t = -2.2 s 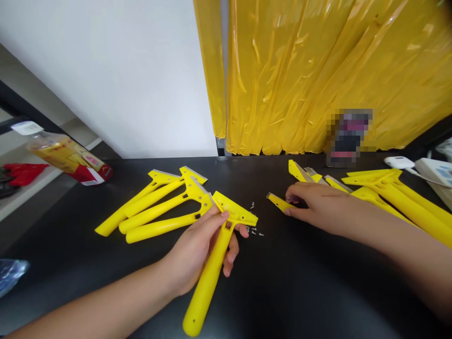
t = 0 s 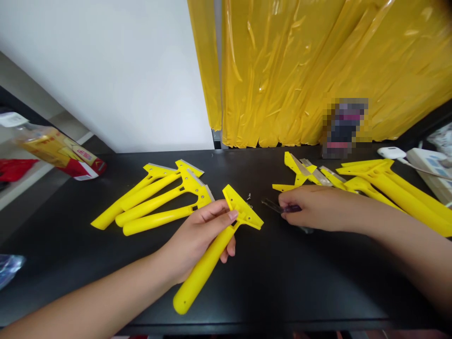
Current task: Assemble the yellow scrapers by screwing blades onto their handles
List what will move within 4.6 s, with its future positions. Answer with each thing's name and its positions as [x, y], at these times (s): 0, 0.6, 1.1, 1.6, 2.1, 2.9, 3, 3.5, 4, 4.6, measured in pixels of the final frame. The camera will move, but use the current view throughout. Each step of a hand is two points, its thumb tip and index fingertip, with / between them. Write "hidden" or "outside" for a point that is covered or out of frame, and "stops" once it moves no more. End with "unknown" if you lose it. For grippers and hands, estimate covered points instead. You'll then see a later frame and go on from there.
yellow scraper handle: [217, 246] [219, 262] [219, 261] [218, 263] [220, 260] [219, 251] stops
metal scraper blade: [284, 213] [263, 218] [258, 221] [255, 223] [254, 220] [252, 212] stops
yellow blade clamp plate: [287, 187] [287, 187] [287, 187] [287, 187] [287, 187] [287, 187] [290, 189] [284, 195] [285, 208] [272, 216]
small dark-handled screwdriver: [292, 208] [277, 210] [274, 215] [269, 220] [270, 215] [310, 176] [308, 181] [301, 186] [295, 194] [283, 206]
left hand: [240, 211]/[240, 219] [250, 228]/[252, 237] [250, 227]/[251, 236] [252, 227]/[251, 237] [251, 225]/[253, 233] [237, 216]/[246, 224] [236, 217]/[246, 224] [238, 218]/[248, 224] stops
right hand: [287, 213]/[293, 217] [256, 226]/[279, 230] [253, 228]/[269, 234] [251, 229]/[262, 238] [248, 229]/[274, 234] [283, 183]/[286, 181] [292, 184]/[289, 177] [289, 199]/[291, 196] [283, 204]/[295, 207] [275, 218]/[284, 212]

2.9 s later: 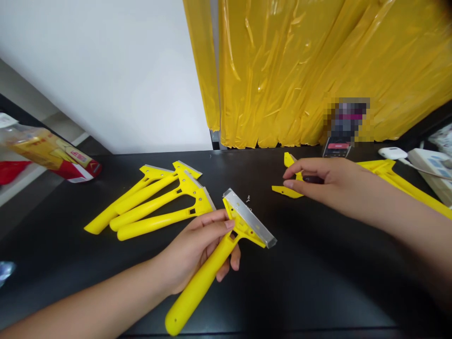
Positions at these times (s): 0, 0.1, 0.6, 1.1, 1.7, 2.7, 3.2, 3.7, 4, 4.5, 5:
metal scraper blade: [251, 218] [251, 218] [250, 218] [251, 220] [251, 220] [252, 221] [251, 217] [249, 214] [247, 213] stops
yellow blade clamp plate: [290, 191] [290, 192] [284, 198] [285, 212] [271, 221] [251, 203] [241, 219] [241, 221] [239, 221] [237, 222] [236, 224]
small dark-handled screwdriver: [311, 179] [309, 183] [301, 188] [295, 197] [283, 209] [281, 196] [275, 203] [269, 212] [268, 214] [267, 212] [262, 216]
left hand: [235, 221]/[245, 229] [234, 222]/[245, 230] [236, 224]/[247, 230] [237, 226]/[247, 230] [236, 224]/[249, 227] [238, 226]/[247, 230] [237, 226]/[245, 230] [237, 224]/[244, 230] [242, 226]/[247, 231] stops
right hand: [283, 186]/[285, 183] [292, 186]/[289, 179] [289, 202]/[292, 198] [282, 207]/[296, 210] [274, 222]/[284, 215] [262, 204]/[258, 196] [254, 211]/[263, 219] [250, 215]/[265, 225] [249, 215]/[263, 225] [250, 214]/[264, 225] [245, 217]/[254, 229]

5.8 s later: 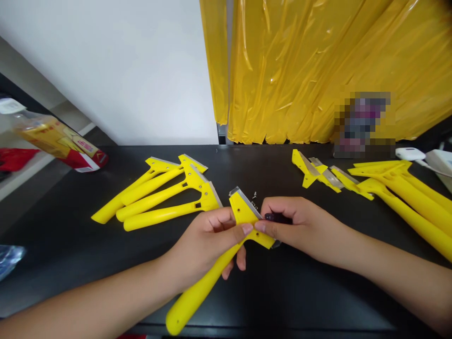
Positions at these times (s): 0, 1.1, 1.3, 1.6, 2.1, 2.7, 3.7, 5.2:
yellow scraper handle: [220, 263] [221, 260] [221, 262] [218, 267] [219, 264] [219, 262] [212, 253] [221, 264]
metal scraper blade: [256, 212] [253, 210] [252, 210] [250, 214] [250, 211] [251, 210] [241, 203] [254, 210]
yellow blade clamp plate: [249, 220] [248, 218] [246, 220] [244, 222] [243, 219] [244, 217] [235, 209] [247, 220]
small dark-handled screwdriver: [273, 218] [273, 217] [272, 216] [271, 219] [273, 219] [271, 218] [283, 210] [273, 208]
left hand: [256, 225]/[254, 233] [250, 219]/[253, 233] [253, 221]/[253, 231] [254, 222]/[252, 230] [253, 223]/[253, 235] [254, 223]/[251, 244] [244, 213]/[242, 232] [250, 223]/[262, 231]
right hand: [252, 230]/[271, 234] [255, 232]/[268, 236] [254, 235]/[270, 237] [253, 240]/[267, 240] [256, 241]/[272, 242] [256, 238]/[267, 239] [274, 206]/[257, 202] [259, 218]/[261, 229]

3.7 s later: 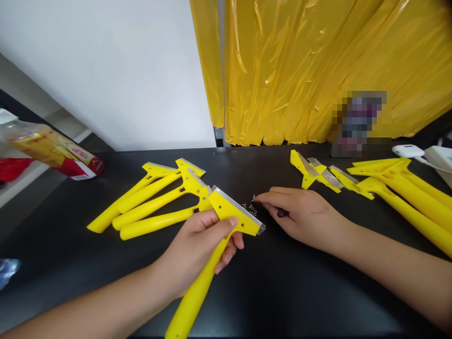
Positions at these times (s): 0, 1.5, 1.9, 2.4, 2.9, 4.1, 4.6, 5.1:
yellow scraper handle: [210, 262] [220, 274] [217, 272] [214, 271] [209, 255] stops
metal scraper blade: [239, 208] [252, 216] [248, 213] [244, 212] [233, 199] [235, 201] stops
yellow blade clamp plate: [234, 214] [245, 226] [242, 223] [238, 221] [228, 207] [230, 209] stops
small dark-handled screwdriver: [282, 213] [272, 212] [274, 216] [273, 215] [290, 191] [287, 205] [289, 207] [304, 213]
left hand: [242, 218]/[241, 238] [248, 230]/[261, 237] [249, 226]/[256, 236] [248, 225]/[249, 242] [237, 208]/[236, 233] [238, 209]/[236, 233] stops
right hand: [273, 209]/[256, 206] [258, 223]/[260, 235] [261, 236]/[267, 239] [255, 235]/[265, 237] [286, 168]/[285, 187] [270, 213]/[276, 220] [271, 215]/[277, 221] [290, 218]/[292, 223]

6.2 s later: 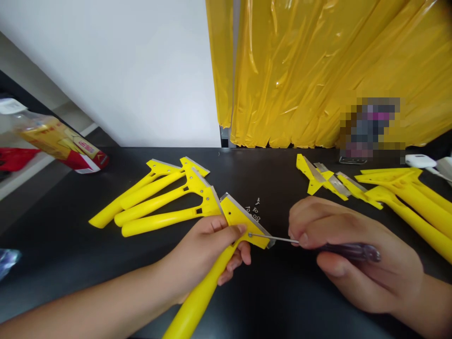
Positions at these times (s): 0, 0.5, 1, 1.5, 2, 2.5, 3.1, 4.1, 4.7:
small dark-handled screwdriver: [318, 246] [317, 242] [315, 246] [317, 250] [310, 249] [279, 238] [285, 241] [287, 255] [283, 236]
right hand: [307, 269]/[300, 252] [313, 262]/[302, 248] [305, 264]/[296, 253] [308, 271]/[301, 259] [294, 259]/[289, 255] [282, 256]/[258, 247] [284, 259]/[281, 250] [289, 267]/[299, 272] [301, 247]/[274, 239]

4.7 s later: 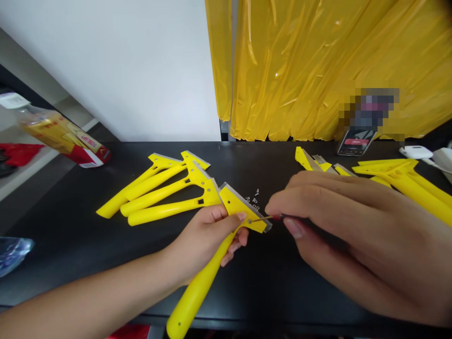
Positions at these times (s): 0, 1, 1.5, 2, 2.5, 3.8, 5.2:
yellow scraper handle: [218, 255] [224, 253] [228, 250] [230, 253] [230, 256] [229, 232] [239, 258]
metal scraper blade: [248, 204] [257, 197] [255, 199] [257, 202] [258, 201] [275, 227] [256, 198]
yellow blade clamp plate: [242, 211] [251, 203] [249, 206] [251, 209] [252, 207] [265, 234] [250, 206]
small dark-handled screwdriver: [278, 218] [374, 176] [352, 200] [314, 231] [315, 232] [298, 208] hidden
small silver screw: [249, 221] [260, 213] [257, 216] [262, 218] [264, 220] hidden hidden
left hand: [249, 214]/[245, 234] [258, 205]/[253, 234] [255, 209]/[252, 233] [259, 212]/[255, 240] [261, 213]/[256, 240] [253, 233]/[266, 216] [267, 220]/[266, 229]
right hand: [295, 226]/[270, 220] [368, 172]/[367, 190] [349, 190]/[345, 197] [314, 238]/[314, 246] [320, 237]/[304, 234] [281, 213]/[275, 212] [269, 225]/[270, 230]

